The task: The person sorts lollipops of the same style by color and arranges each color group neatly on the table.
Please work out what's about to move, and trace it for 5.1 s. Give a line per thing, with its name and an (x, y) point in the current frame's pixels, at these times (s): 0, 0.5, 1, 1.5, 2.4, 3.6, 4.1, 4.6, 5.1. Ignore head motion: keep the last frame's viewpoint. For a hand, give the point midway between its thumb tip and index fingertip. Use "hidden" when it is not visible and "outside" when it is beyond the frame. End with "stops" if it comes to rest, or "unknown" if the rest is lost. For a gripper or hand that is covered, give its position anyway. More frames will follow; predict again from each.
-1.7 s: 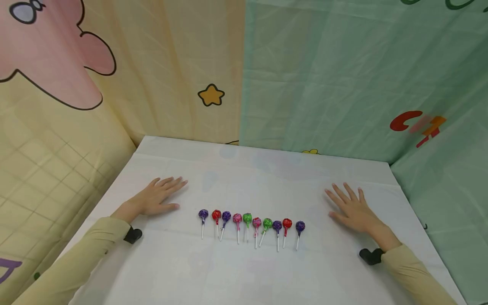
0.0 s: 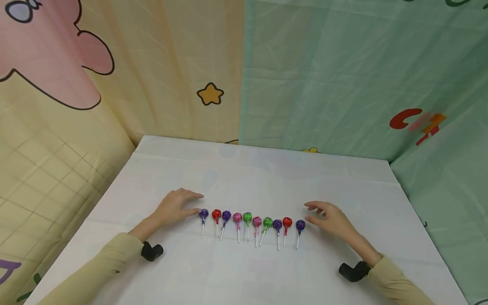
purple lollipop: (204, 216) (204, 216) (204, 216) (203, 216) (204, 216) (203, 216) (202, 211) (203, 202) (210, 190)
purple lollipop: (300, 228) (300, 228) (299, 228) (300, 228) (300, 228) (300, 227) (299, 221) (300, 212) (298, 201)
left hand: (199, 205) (203, 211) (204, 214) (204, 215) (204, 215) (204, 214) (202, 210) (203, 200) (210, 188)
right hand: (305, 213) (300, 216) (297, 222) (297, 227) (297, 228) (297, 226) (297, 221) (298, 212) (296, 200)

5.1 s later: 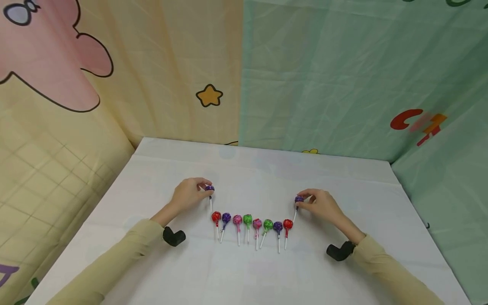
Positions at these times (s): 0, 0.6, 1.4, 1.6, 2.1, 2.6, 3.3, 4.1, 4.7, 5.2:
purple lollipop: (210, 191) (218, 184) (227, 168) (230, 164) (235, 155) (237, 150) (243, 148) (246, 150) stops
purple lollipop: (298, 202) (296, 192) (282, 173) (278, 169) (271, 161) (265, 153) (259, 150) (255, 150) stops
left hand: (210, 190) (218, 180) (227, 164) (229, 161) (234, 152) (236, 147) (242, 146) (245, 149) stops
right hand: (297, 202) (294, 191) (280, 172) (276, 168) (268, 159) (264, 150) (258, 147) (254, 149) stops

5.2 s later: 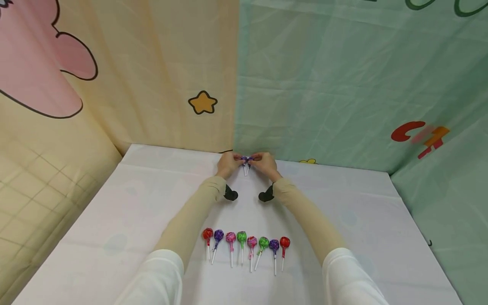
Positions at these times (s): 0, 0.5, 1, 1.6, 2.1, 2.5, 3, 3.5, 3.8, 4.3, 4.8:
left hand: (242, 160) (242, 160) (242, 159) (236, 158) (226, 162) (219, 165) (221, 171) (224, 178) (221, 184) (219, 192) (218, 201)
right hand: (248, 160) (249, 160) (249, 160) (253, 161) (261, 166) (264, 171) (266, 177) (269, 185) (270, 193) (267, 205) (274, 215)

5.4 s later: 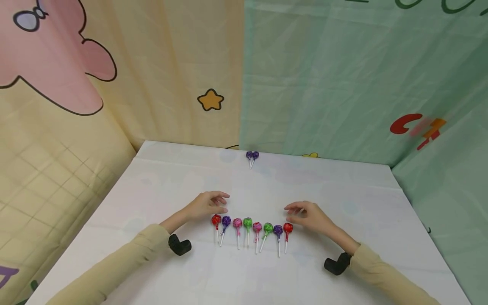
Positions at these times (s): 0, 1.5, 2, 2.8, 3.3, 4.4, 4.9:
left hand: (227, 205) (228, 223) stops
right hand: (284, 216) (275, 231) stops

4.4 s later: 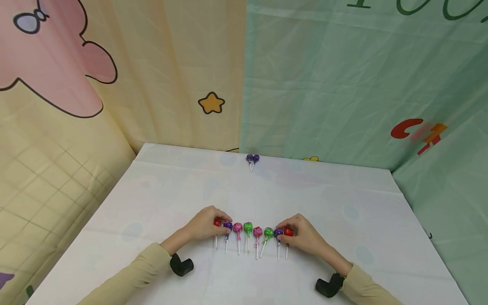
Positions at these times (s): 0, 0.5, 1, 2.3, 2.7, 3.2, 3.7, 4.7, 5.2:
purple lollipop: (228, 229) (228, 226) (228, 219) (249, 202) (254, 202) (254, 200) (258, 191) (261, 169) (264, 165)
purple lollipop: (278, 236) (279, 233) (282, 226) (278, 212) (278, 210) (278, 203) (279, 197) (278, 175) (278, 168)
left hand: (229, 228) (230, 225) (230, 219) (251, 200) (254, 200) (255, 198) (258, 189) (261, 166) (264, 162)
right hand: (276, 236) (277, 234) (279, 225) (276, 211) (275, 209) unknown

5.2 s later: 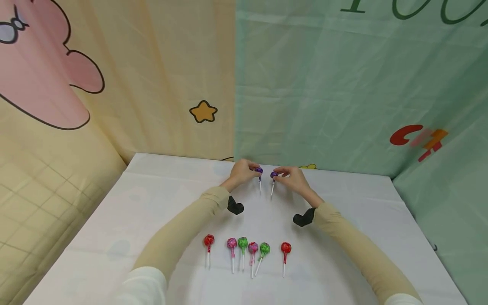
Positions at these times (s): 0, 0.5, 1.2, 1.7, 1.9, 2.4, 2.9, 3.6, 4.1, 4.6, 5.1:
purple lollipop: (259, 174) (261, 168) (267, 167) (268, 168) stops
right hand: (273, 175) (272, 169) (272, 167) (273, 169) (273, 169) (272, 170) (272, 170) (275, 169) (277, 169) (281, 169) (281, 173)

